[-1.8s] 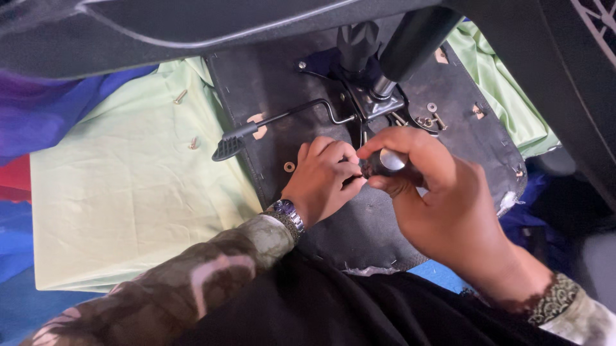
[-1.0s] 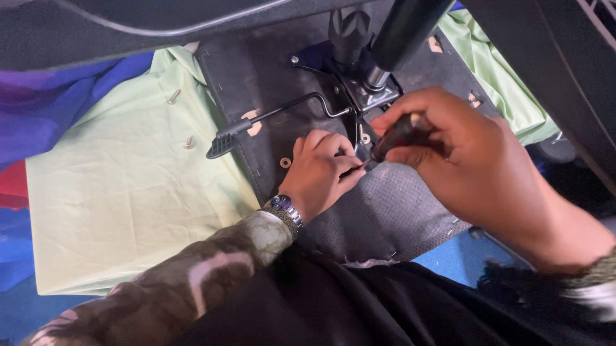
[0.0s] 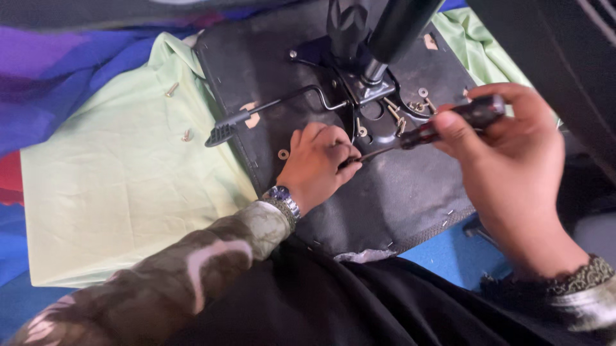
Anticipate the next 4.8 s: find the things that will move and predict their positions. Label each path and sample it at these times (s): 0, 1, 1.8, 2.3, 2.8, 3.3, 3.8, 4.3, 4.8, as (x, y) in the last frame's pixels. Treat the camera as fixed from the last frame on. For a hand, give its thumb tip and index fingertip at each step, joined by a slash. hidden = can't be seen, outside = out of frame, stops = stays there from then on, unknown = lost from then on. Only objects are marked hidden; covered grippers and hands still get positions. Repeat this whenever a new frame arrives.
red and black screwdriver: (433, 130) (399, 182) (399, 177) (399, 177) (399, 177) (399, 180) (393, 150) (381, 151) (355, 154)
metal screw: hidden hidden (316, 147) (321, 148) (303, 162) (303, 168) (303, 174) (308, 178) (309, 184)
left hand: (358, 167)/(354, 160) (317, 164)/(319, 151) (308, 180)/(307, 173) (313, 160)/(329, 139) (303, 158)/(305, 149) (306, 174)/(311, 166) (309, 182)/(313, 168) (311, 184)/(313, 174) (310, 191)/(312, 180)
right hand: (442, 115)/(467, 96) (435, 157)/(434, 166) (430, 152)/(431, 160) (428, 152)/(429, 160) (428, 149)/(429, 158) (426, 152)/(428, 159) (424, 126)/(440, 124) (388, 132)/(423, 113) (349, 161)/(358, 119)

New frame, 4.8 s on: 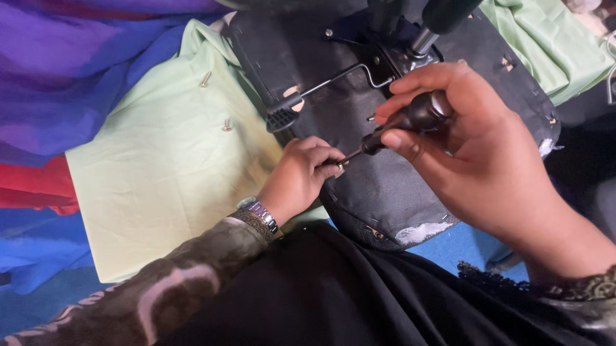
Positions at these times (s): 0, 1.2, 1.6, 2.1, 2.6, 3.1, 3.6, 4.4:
red and black screwdriver: (395, 130) (393, 135) (384, 130) (384, 123) (375, 121) (391, 138) (379, 131) (390, 125)
left hand: (340, 171)/(342, 159) (343, 175)/(339, 167) (345, 176)/(333, 171) (342, 176)/(335, 169) (347, 175)/(335, 169) (345, 175)/(334, 170) (345, 180)/(345, 165) (340, 174)/(338, 169)
right hand: (388, 138)/(398, 89) (363, 150)/(382, 108) (366, 151)/(377, 105) (366, 143)/(371, 96) (358, 143)/(360, 97) (351, 153)/(392, 112) (360, 155)/(363, 102) (359, 136)/(381, 94)

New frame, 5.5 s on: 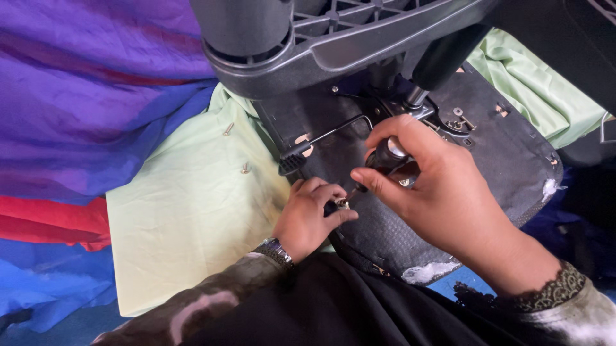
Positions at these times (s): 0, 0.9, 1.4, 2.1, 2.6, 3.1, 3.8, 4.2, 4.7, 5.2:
red and black screwdriver: (378, 163) (372, 162) (371, 166) (365, 166) (372, 167) (366, 158) (376, 159) (363, 160) (370, 156) (369, 150)
right hand: (358, 179)/(372, 147) (346, 171)/(357, 135) (346, 184)/(358, 139) (343, 187)/(348, 141) (347, 180)/(352, 133) (346, 172)/(347, 129) (344, 171)/(359, 114) (342, 182)/(347, 115) (343, 173)/(354, 111) (347, 164)/(356, 119)

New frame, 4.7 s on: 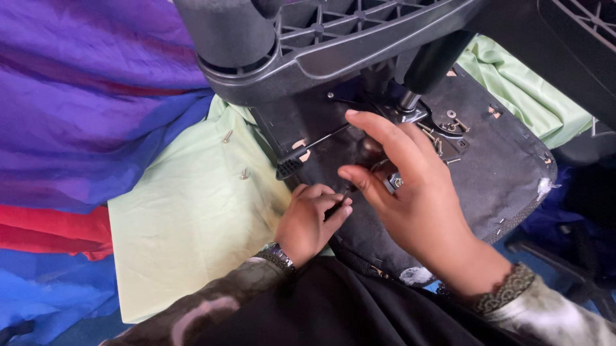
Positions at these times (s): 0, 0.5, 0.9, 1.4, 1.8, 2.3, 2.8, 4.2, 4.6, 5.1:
right hand: (340, 176)/(350, 116) (344, 168)/(352, 124) (342, 167)/(350, 113) (336, 177)/(339, 135) (348, 178)/(343, 137) (354, 172)/(351, 124) (353, 168)/(354, 110) (347, 181)/(340, 130) (354, 174)/(351, 132) (361, 177)/(357, 123)

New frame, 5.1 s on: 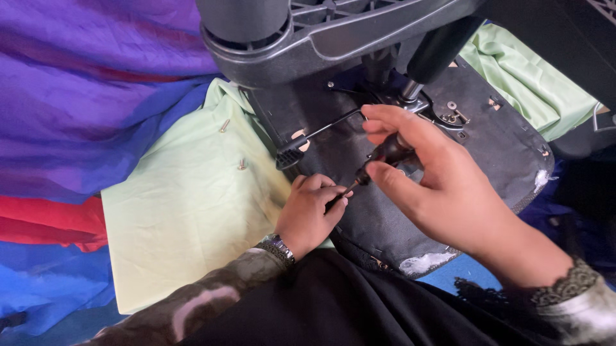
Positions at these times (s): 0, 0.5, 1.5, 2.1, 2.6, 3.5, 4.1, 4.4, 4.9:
red and black screwdriver: (379, 159) (373, 157) (373, 154) (373, 145) (385, 135) (373, 151) stops
left hand: (343, 201)/(347, 193) (345, 201)/(348, 192) (365, 193)/(356, 170) (368, 172)/(377, 120) (404, 143)/(392, 93) (359, 186)/(355, 171) (349, 203)/(346, 191) stops
right hand: (370, 169)/(366, 113) (363, 173)/(356, 119) (360, 172)/(373, 130) (386, 157)/(381, 113) (391, 166)/(382, 105) (378, 166)/(378, 121) (370, 166)/(374, 126) (382, 165)/(377, 115) (372, 167)/(375, 117)

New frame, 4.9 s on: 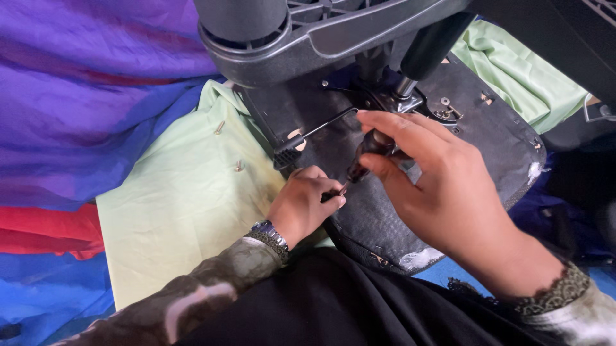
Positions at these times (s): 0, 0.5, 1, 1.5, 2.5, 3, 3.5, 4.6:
red and black screwdriver: (368, 151) (373, 161) (374, 160) (376, 159) (379, 161) (366, 155) (371, 153) (377, 154)
right hand: (365, 164)/(365, 113) (360, 167)/(364, 139) (362, 176)/(356, 132) (371, 171)/(367, 124) (367, 174)/(366, 126) (350, 172)/(362, 122) (360, 165)/(362, 125) (360, 167)/(361, 122)

